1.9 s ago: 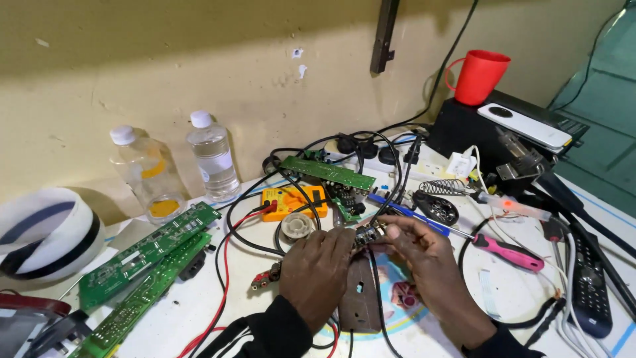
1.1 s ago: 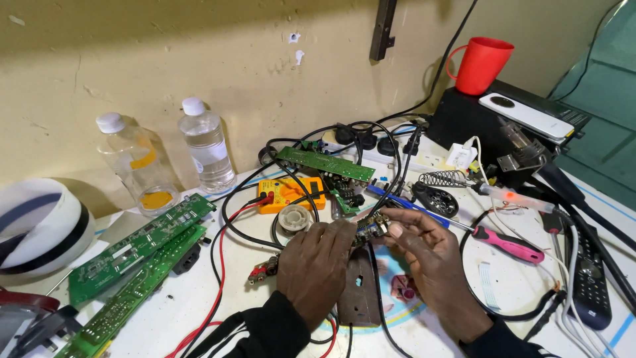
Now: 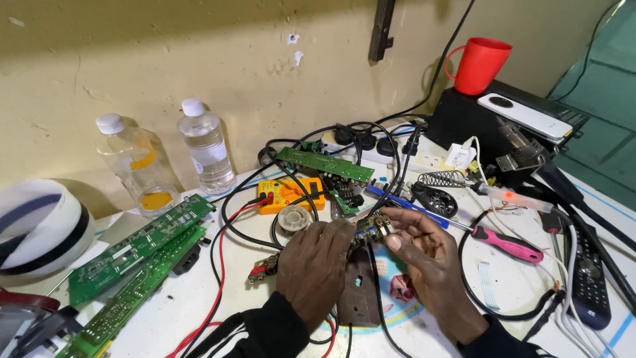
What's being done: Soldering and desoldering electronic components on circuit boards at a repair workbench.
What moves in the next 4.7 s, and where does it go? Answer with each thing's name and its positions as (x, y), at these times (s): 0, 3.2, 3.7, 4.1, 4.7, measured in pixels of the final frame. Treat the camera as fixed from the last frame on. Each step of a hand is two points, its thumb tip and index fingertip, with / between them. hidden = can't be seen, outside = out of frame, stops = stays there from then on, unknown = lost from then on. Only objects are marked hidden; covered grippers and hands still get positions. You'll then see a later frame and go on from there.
long green circuit board with connector jacks: (318, 249) (316, 287) (315, 305) (315, 305) (323, 303)
soldering iron with clear glowing handle: (516, 198) hidden (453, 207) (436, 223) (430, 230)
small white solder wire spool: (293, 220) (293, 220) (294, 221) (284, 196) (339, 237)
left hand: (342, 251)/(352, 224) (348, 295)/(338, 248) (300, 241)/(282, 211) (300, 218)/(280, 184) (354, 255)/(364, 221)

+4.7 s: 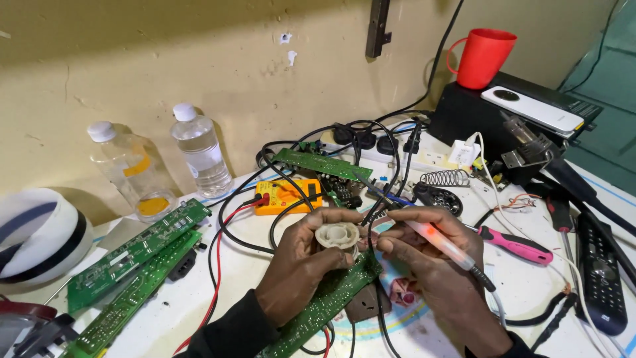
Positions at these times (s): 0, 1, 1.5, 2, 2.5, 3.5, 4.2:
long green circuit board with connector jacks: (323, 306) (328, 310) (338, 307) (351, 317) (333, 291) (317, 301) (331, 306)
soldering iron with clear glowing handle: (427, 232) (415, 254) (440, 258) (441, 265) (438, 258) (425, 271) (456, 273)
small white solder wire spool: (338, 239) (329, 265) (363, 317) (395, 349) (325, 269) (349, 305) hidden
left hand: (351, 258)/(361, 222) (360, 276)/(353, 266) (373, 316)/(395, 303) (412, 330)/(403, 346) (354, 274)/(352, 265) (369, 287)/(364, 278) (393, 320)/(385, 319)
right hand: (378, 246)/(390, 217) (376, 276)/(380, 240) (391, 281)/(406, 238) (400, 283)/(407, 247) (391, 263)/(400, 241) (383, 289)/(388, 243) (404, 287)/(416, 245)

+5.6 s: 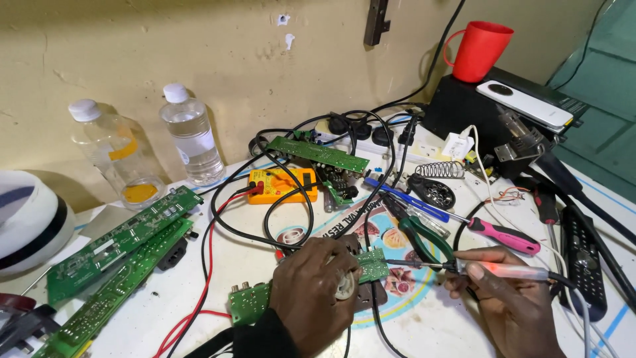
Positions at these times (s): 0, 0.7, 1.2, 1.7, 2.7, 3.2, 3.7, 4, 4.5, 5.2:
right hand: (478, 266)/(462, 256) (472, 272)/(462, 257) (472, 273)/(462, 257) (472, 272)/(463, 253) (470, 275)/(462, 255) stops

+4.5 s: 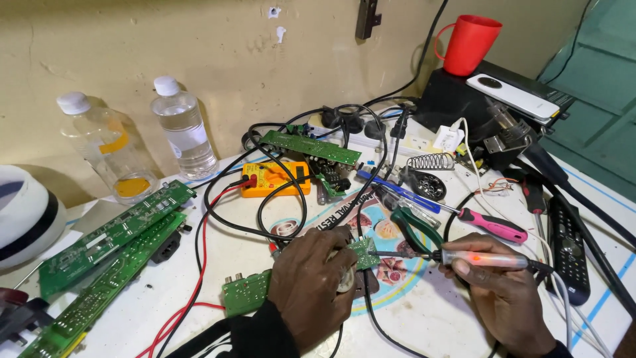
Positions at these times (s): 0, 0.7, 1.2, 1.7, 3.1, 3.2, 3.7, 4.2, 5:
small white solder wire spool: (344, 278) (346, 272) (346, 272) (348, 274) (279, 218) stops
left hand: (354, 276)/(355, 256) (354, 272)/(352, 258) (357, 272)/(353, 259) (359, 274)/(356, 255) (356, 251)/(355, 221) (364, 270)/(363, 223) (361, 267)/(355, 241) (359, 269)/(354, 248) (355, 234)/(350, 250)

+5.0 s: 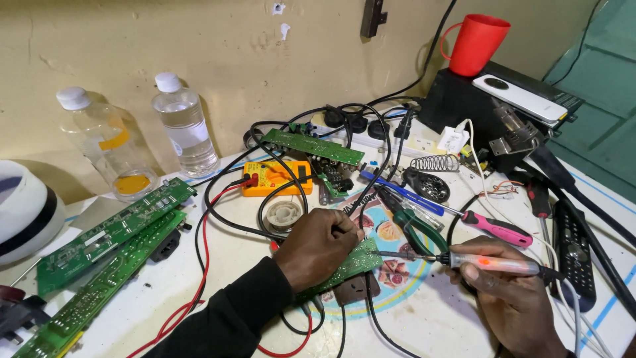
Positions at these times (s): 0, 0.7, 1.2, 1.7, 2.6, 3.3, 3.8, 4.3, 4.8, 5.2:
left hand: (360, 232)/(355, 248) (356, 232)/(337, 246) (354, 233)/(348, 252) (360, 235)/(339, 253) (359, 237)/(349, 250) (354, 238)/(342, 251) (356, 239)/(338, 251) stops

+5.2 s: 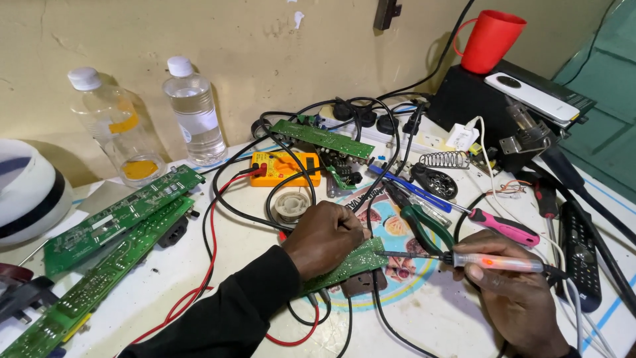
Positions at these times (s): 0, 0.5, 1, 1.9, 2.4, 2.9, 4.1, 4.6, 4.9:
soldering iron with clear glowing handle: (486, 262) (488, 263) (489, 263) (489, 270) (485, 273) (494, 272) (497, 263) (486, 266) (484, 265)
right hand: (472, 270)/(460, 248) (476, 269)/(463, 248) (477, 270)/(464, 249) (474, 277)/(463, 256) (470, 281)/(458, 260) (478, 280)/(468, 259) (489, 268)/(475, 247) (478, 272)/(465, 250) (475, 272)/(462, 251)

